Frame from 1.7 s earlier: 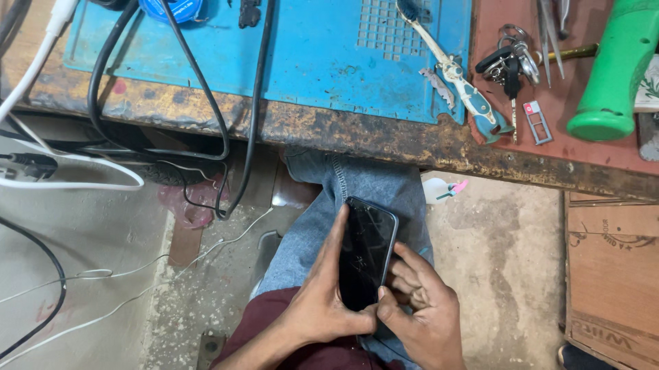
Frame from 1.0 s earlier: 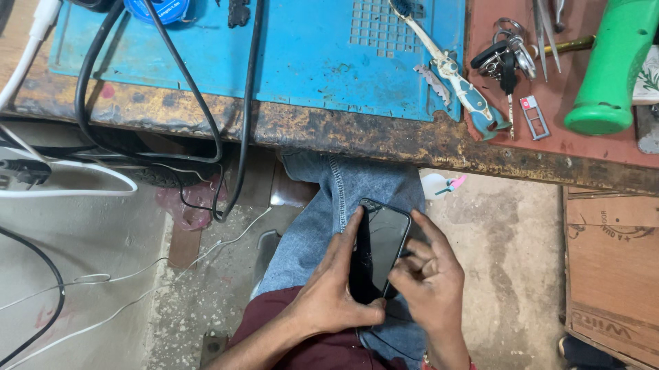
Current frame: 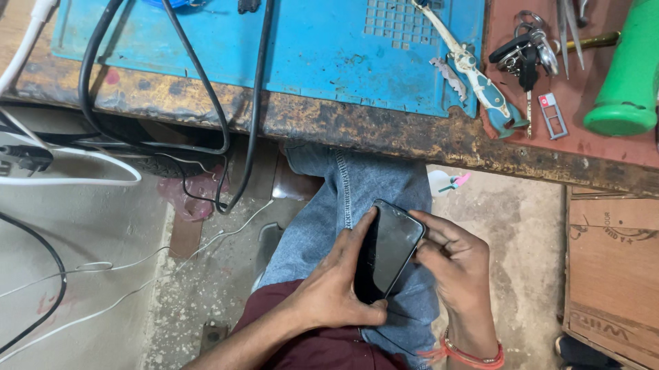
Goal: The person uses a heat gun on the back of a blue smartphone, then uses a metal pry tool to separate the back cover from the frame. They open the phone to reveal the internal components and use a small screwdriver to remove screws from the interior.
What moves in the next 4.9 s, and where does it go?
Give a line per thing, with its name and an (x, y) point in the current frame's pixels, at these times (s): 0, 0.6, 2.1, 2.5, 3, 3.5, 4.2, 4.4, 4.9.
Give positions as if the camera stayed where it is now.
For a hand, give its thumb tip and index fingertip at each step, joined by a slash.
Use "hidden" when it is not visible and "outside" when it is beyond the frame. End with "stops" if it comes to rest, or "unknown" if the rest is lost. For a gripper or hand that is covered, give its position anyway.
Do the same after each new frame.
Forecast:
black smartphone body: (387, 253) (385, 252) (387, 273) (343, 250) (347, 257) (335, 259) (309, 263) (313, 273) (338, 248)
light blue phone back cover: hidden hidden (412, 249) (349, 249) (357, 250) (366, 245) (340, 249) (340, 256) (362, 246)
left hand: (382, 311)/(368, 208) (379, 308)/(364, 208) (358, 327)/(373, 227) (351, 286)/(321, 192) (355, 287)/(323, 192) (338, 295)/(328, 199) (311, 293)/(355, 207) (326, 311)/(366, 206) (316, 270)/(380, 167)
right hand: (420, 245)/(415, 214) (404, 260)/(410, 219) (452, 296)/(441, 241) (364, 328)/(371, 277) (372, 322)/(377, 274) (394, 311)/(398, 266) (341, 336)/(380, 261) (343, 348)/(386, 267) (346, 338)/(426, 312)

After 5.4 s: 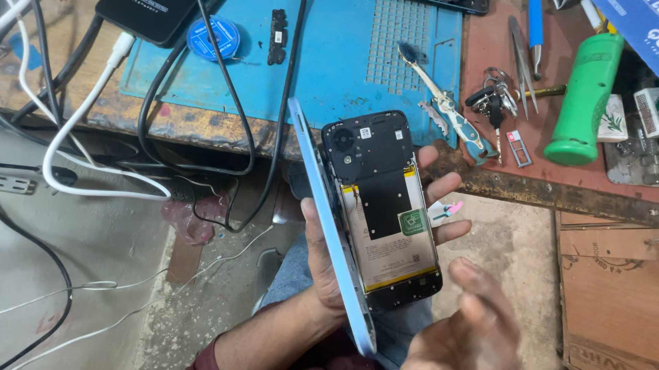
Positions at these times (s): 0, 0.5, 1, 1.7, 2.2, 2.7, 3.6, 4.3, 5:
black smartphone body: (383, 211) (443, 144) (415, 106) (390, 91) (371, 87) (367, 83) stops
light blue phone back cover: (332, 228) (395, 163) (360, 107) (318, 91) (290, 86) (290, 78) stops
gold precision screwdriver: (543, 91) (543, 91) (543, 91) (543, 91) (543, 91) (543, 91) (543, 91) (559, 96) (551, 75)
left hand: (295, 203)/(408, 140) (374, 159)/(407, 152) (402, 127)/(322, 35) (302, 61)/outside (288, 52)/outside (295, 61)/outside (288, 83)/(263, 21) (284, 87)/(262, 31) (265, 78)/(250, 29)
right hand: (450, 311)/(458, 274) (430, 255)/(467, 207) (407, 181)/(465, 138) (397, 137)/(435, 105) (383, 141)/(421, 105) (473, 75)/(490, 53) (555, 117)/(548, 107) (585, 107)/(569, 91) (516, 149)/(526, 133)

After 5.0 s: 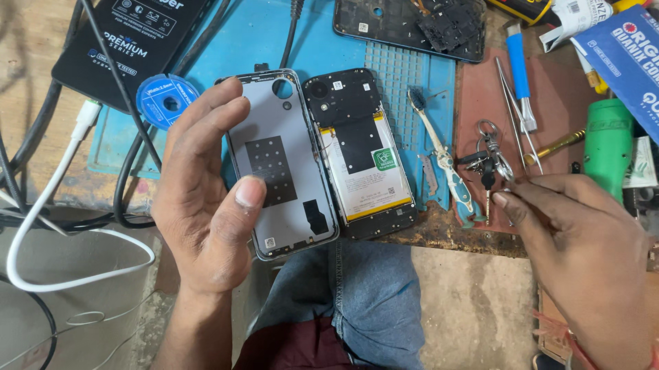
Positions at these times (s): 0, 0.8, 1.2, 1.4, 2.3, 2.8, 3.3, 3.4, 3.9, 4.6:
SIM tray with red SIM card: (505, 200) (505, 197) (433, 199) (284, 191) (280, 174) stops
gold precision screwdriver: (556, 146) (556, 146) (556, 146) (556, 146) (556, 146) (564, 158) (540, 115) (524, 88) (423, 65) (397, 81)
left hand: (253, 182)/(233, 116) (322, 247)/(282, 174) (317, 246)/(236, 159) (316, 250)/(231, 158) (320, 255)/(262, 165) (322, 260)/(269, 169) (321, 257)/(269, 169) (323, 251)/(278, 171) (353, 264)/(342, 219) (419, 256)/(408, 216)
right hand: (508, 205)/(518, 186) (513, 200)/(522, 195) (459, 200)/(466, 185) (298, 181)/(304, 169) (571, 135)/(572, 118) (581, 156)/(581, 138) unknown

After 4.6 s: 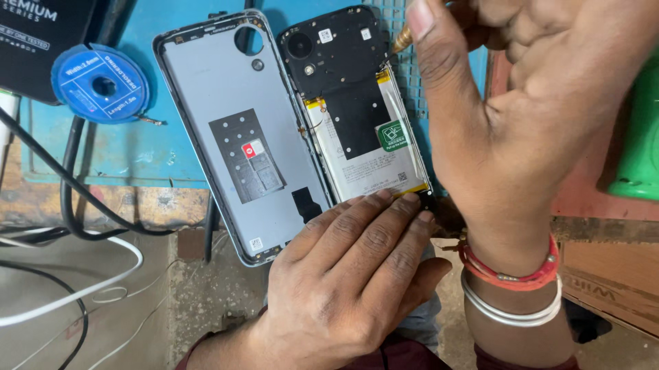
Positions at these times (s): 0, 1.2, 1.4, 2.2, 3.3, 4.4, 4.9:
left hand: (440, 256)/(426, 210) (446, 257)/(418, 213) (442, 259)/(416, 216) (445, 262)/(421, 215) (420, 274)/(394, 224) stops
right hand: (461, 48)/outside (456, 0)/outside (447, 3)/outside (434, 2)/outside (455, 24)/outside (383, 33)/outside (392, 17)/outside

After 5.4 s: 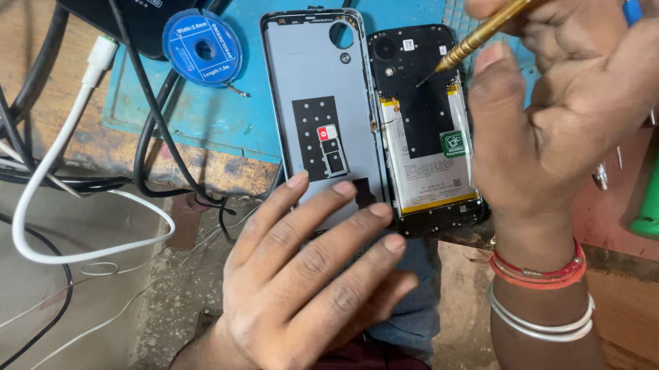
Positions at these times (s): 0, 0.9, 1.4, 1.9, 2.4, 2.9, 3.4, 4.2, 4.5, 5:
black smartphone body: (424, 129) (443, 142) stops
light blue phone back cover: (324, 123) (355, 106) stops
gold precision screwdriver: (484, 31) (532, 35) (536, 42) (506, 36) (510, 25) (506, 16) (503, 13) (508, 6) outside outside
left hand: (406, 268)/(395, 234) (407, 264)/(427, 233) (377, 237)/(357, 198) (379, 239)/(351, 160) (383, 238)/(349, 153) stops
right hand: (494, 38)/outside (519, 42)/(539, 21) (508, 69)/(539, 56) (499, 56)/(590, 2) (497, 55)/outside (482, 61)/outside (461, 66)/outside (445, 63)/outside (506, 29)/outside (481, 47)/outside

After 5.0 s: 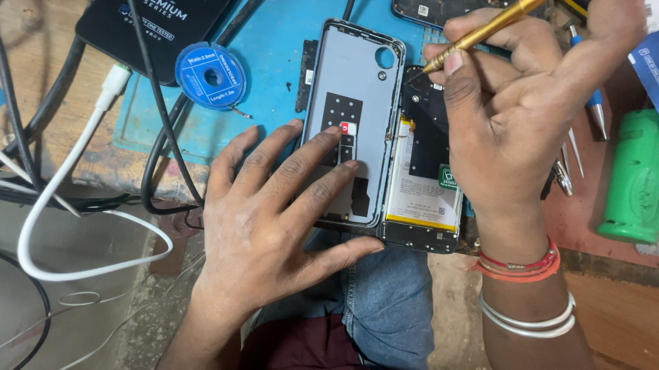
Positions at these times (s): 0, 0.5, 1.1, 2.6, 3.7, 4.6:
gold precision screwdriver: (479, 35) (478, 37) (443, 34) (454, 27) (478, 21) (457, 16)
right hand: (457, 74)/(561, 14) (455, 66)/(552, 17) (449, 53)/outside (455, 31)/outside (465, 31)/outside (441, 34)/outside

